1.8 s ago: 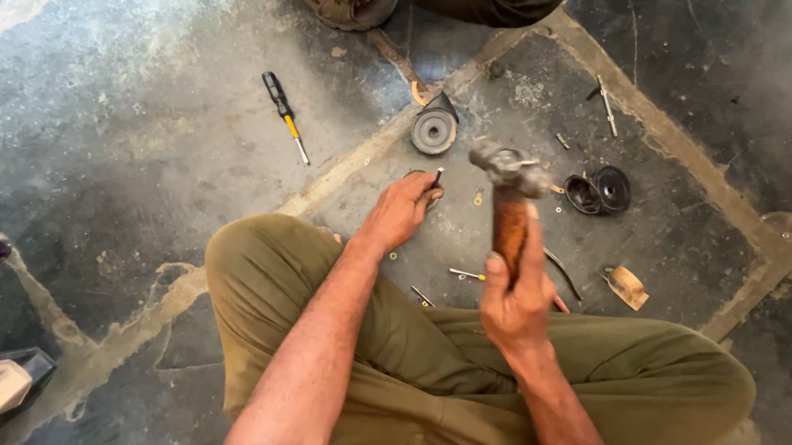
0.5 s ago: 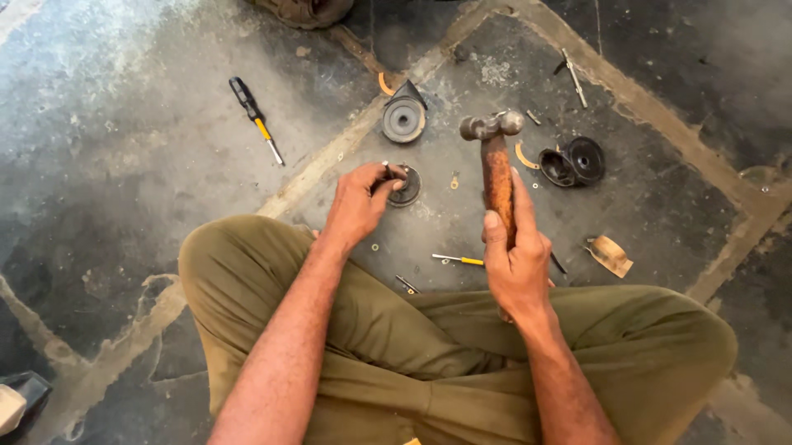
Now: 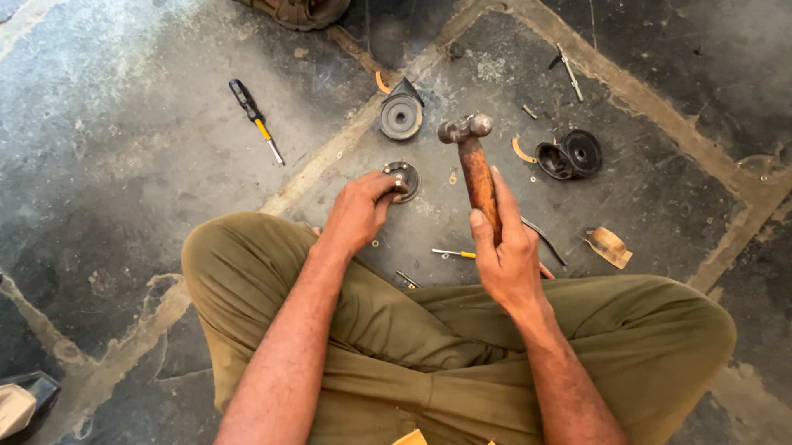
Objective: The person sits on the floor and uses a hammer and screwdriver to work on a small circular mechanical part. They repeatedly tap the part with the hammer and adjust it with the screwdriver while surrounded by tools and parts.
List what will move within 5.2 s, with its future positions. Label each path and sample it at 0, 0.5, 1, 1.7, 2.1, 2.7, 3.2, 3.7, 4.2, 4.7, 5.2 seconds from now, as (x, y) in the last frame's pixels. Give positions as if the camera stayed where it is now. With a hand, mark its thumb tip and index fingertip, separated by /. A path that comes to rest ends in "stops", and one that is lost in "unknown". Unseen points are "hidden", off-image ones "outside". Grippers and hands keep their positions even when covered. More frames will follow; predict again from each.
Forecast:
ball-peen hammer with wooden handle: (480, 185) (447, 219) (418, 210) (454, 202) (418, 188) (441, 171) (439, 192) (473, 180) (473, 184) (447, 206) (464, 212)
thin metal punch: (398, 184) (390, 179) (392, 181) (387, 161) (394, 158) (394, 154) (388, 152) (385, 162) (387, 190) (393, 201) (394, 211)
small round dark metal disc part: (400, 182) (400, 182) (400, 182) (400, 182) (400, 182) (400, 182) (400, 182) (400, 182) (392, 200) (394, 205) (397, 208)
left hand: (393, 198)/(400, 186) (392, 192)/(397, 185) (396, 187)/(397, 179) (388, 176)/(391, 168) (397, 173)/(395, 160) (394, 167)/(392, 158) (390, 168)/(389, 160) (389, 178)/(388, 172) (402, 199)/(402, 193) (395, 215)/(409, 189) (393, 224)/(404, 191)
right hand: (476, 214)/(498, 171) (448, 244)/(467, 196) (428, 238)/(441, 189) (455, 226)/(486, 178) (426, 217)/(443, 168) (446, 208)/(470, 157) (440, 214)/(475, 163) (470, 207)/(496, 164) (467, 204)/(489, 170) (423, 218)/(450, 174) (415, 221)/(431, 186)

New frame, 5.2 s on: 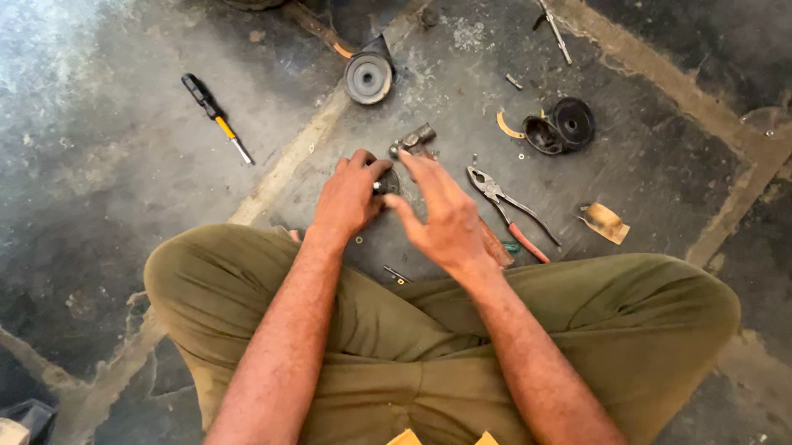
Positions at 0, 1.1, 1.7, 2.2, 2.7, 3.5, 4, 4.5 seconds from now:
ball-peen hammer with wooden handle: (448, 188) (448, 188) (448, 188) (448, 188) (440, 185) (472, 209) (475, 211) (471, 203)
thin metal punch: (380, 188) (459, 190) (420, 186) (412, 178) (407, 174) (402, 174) (401, 174) (385, 175)
small round dark metal disc part: (382, 184) (385, 190) (385, 189) (398, 191) (385, 200) (385, 200) (385, 200) (371, 192)
left hand: (381, 201)/(388, 165) (392, 202)/(377, 169) (392, 202)/(369, 169) (409, 194)/(410, 178) (407, 188)/(407, 176) (403, 184)/(402, 176) (400, 189)/(400, 179) (388, 191)/(380, 178)
right hand: (396, 198)/(409, 159) (474, 186)/(481, 183) (425, 181)/(435, 175) (410, 172)/(417, 160) (429, 185)/(444, 160) (451, 211)/(479, 149) (449, 223)/(484, 168) (445, 215)/(469, 166)

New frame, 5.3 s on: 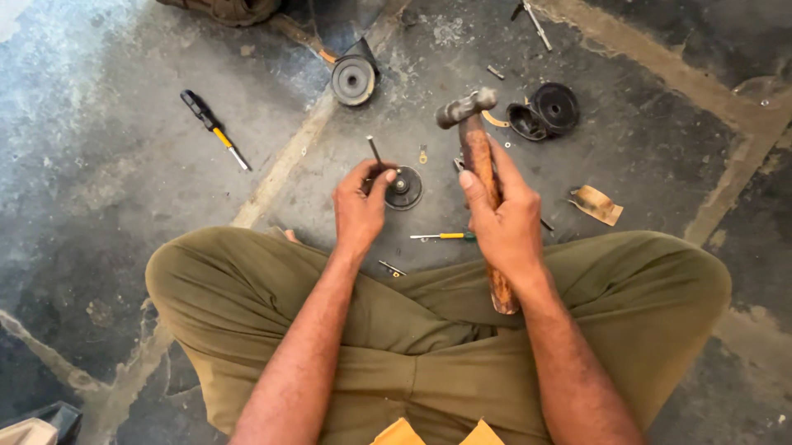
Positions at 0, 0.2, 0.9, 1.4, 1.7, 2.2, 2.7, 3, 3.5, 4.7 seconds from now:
ball-peen hammer with wooden handle: (481, 173) (489, 176) (494, 172) (496, 169) (501, 169) (518, 177) (495, 186) (458, 181) (436, 201) (530, 173)
thin metal punch: (376, 155) (359, 162) (405, 183) (411, 177) (415, 184) (420, 180) (417, 172) (420, 168) hidden (399, 168)
left hand: (390, 174)/(389, 167) (376, 177)/(376, 179) (412, 197)/(409, 190) (425, 190)/(414, 182) (424, 195)/(411, 190) (425, 189)/(417, 178) (423, 182)/(415, 177) (422, 181)/(420, 169) (419, 184)/(425, 165) (417, 172)/(406, 168)
right hand: (464, 175)/(484, 135) (472, 171)/(477, 150) (476, 166)/(482, 147) (479, 167)/(489, 141) (485, 165)/(493, 139) (497, 186)/(527, 144) (470, 204)/(506, 151) (448, 208)/(469, 157) (437, 216)/(451, 163) (548, 160)/(520, 145)

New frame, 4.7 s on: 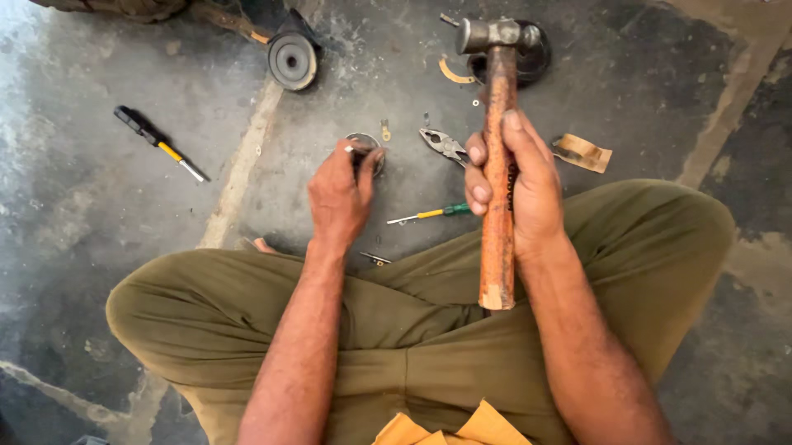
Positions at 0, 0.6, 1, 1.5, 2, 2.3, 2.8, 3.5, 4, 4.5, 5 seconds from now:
ball-peen hammer with wooden handle: (499, 136) (491, 144) (490, 143) (520, 149) (503, 145) (502, 145) (503, 147) (443, 173) (435, 199) (444, 182) (483, 165)
thin metal punch: (356, 151) (366, 166) (349, 143) (351, 155) (330, 156) (378, 156) (387, 165) hidden hidden hidden (382, 143)
left hand: (377, 152)/(365, 149) (380, 171)/(361, 168) (370, 158)/(350, 153) (379, 159)/(367, 153) (355, 163)/(338, 164) (393, 161)/(380, 156) (402, 164)/(393, 153) (394, 158)/(383, 155) (389, 159)/(384, 151) (385, 152)/(377, 150) (394, 153)/(386, 143)
right hand: (519, 117)/(484, 103) (507, 124)/(479, 110) (497, 155)/(483, 104) (519, 142)/(504, 94) (510, 145)/(492, 101) (508, 147)/(489, 105) (509, 152)/(491, 109) (435, 202)/(453, 136) (434, 224)/(444, 160) (439, 211)/(453, 143) (479, 185)/(483, 126)

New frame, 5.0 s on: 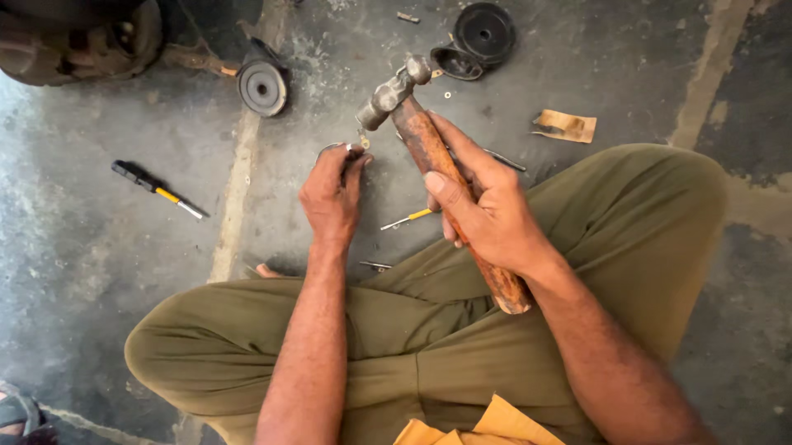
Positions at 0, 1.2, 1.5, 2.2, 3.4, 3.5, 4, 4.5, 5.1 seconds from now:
ball-peen hammer with wooden handle: (433, 158) (428, 185) (399, 186) (398, 189) (357, 167) (395, 177) (367, 173) (333, 177) (347, 166)
thin metal punch: (350, 151) (379, 155) hidden hidden (337, 140) (339, 141) (341, 142) (334, 139) (325, 135)
small round dark metal disc part: (337, 162) (337, 162) (337, 162) (345, 166) (334, 153) (334, 155) (336, 154) (322, 150) (321, 157)
left hand: (365, 158)/(354, 150) (387, 165)/(378, 158) (379, 160)/(372, 155) (379, 160)/(370, 151) (355, 144)/(357, 143) (355, 146)/(355, 146) (356, 147)/(354, 141) (354, 147)/(348, 131) (341, 141)/(339, 140)
right hand: (430, 180)/(429, 117) (418, 217)/(425, 156) (406, 211)/(403, 153) (404, 214)/(395, 155) (369, 203)/(361, 137) (380, 202)/(389, 131) (361, 202)/(350, 137) (349, 203)/(327, 139) (357, 198)/(346, 131)

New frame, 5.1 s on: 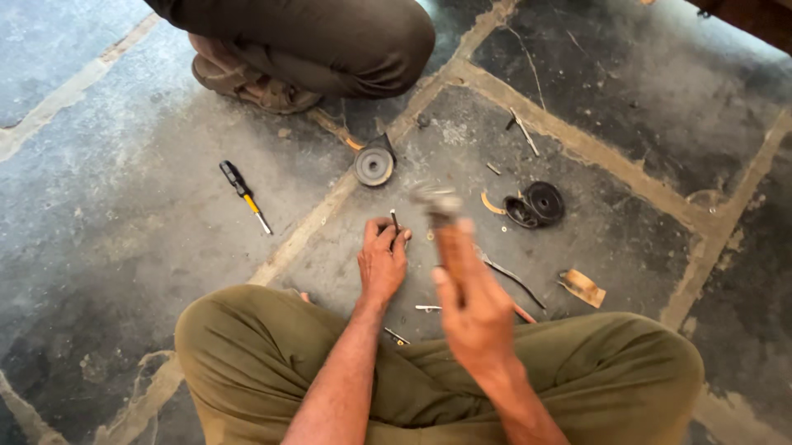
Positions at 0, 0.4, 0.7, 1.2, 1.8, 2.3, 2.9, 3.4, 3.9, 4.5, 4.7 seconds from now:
ball-peen hammer with wooden handle: (452, 250) (506, 251) (474, 256) (424, 245) (441, 240) (450, 247) (397, 249) (499, 246) (493, 249) (453, 252) (419, 247)
right hand: (441, 274)/(469, 229) (492, 258)/(524, 218) (461, 273)/(489, 231) (422, 269)/(437, 225) (430, 271)/(449, 226) (437, 273)/(465, 229) (402, 264)/(406, 218) (487, 249)/(513, 213) (481, 255)/(507, 219) (444, 274)/(469, 230) (416, 263)/(435, 218)

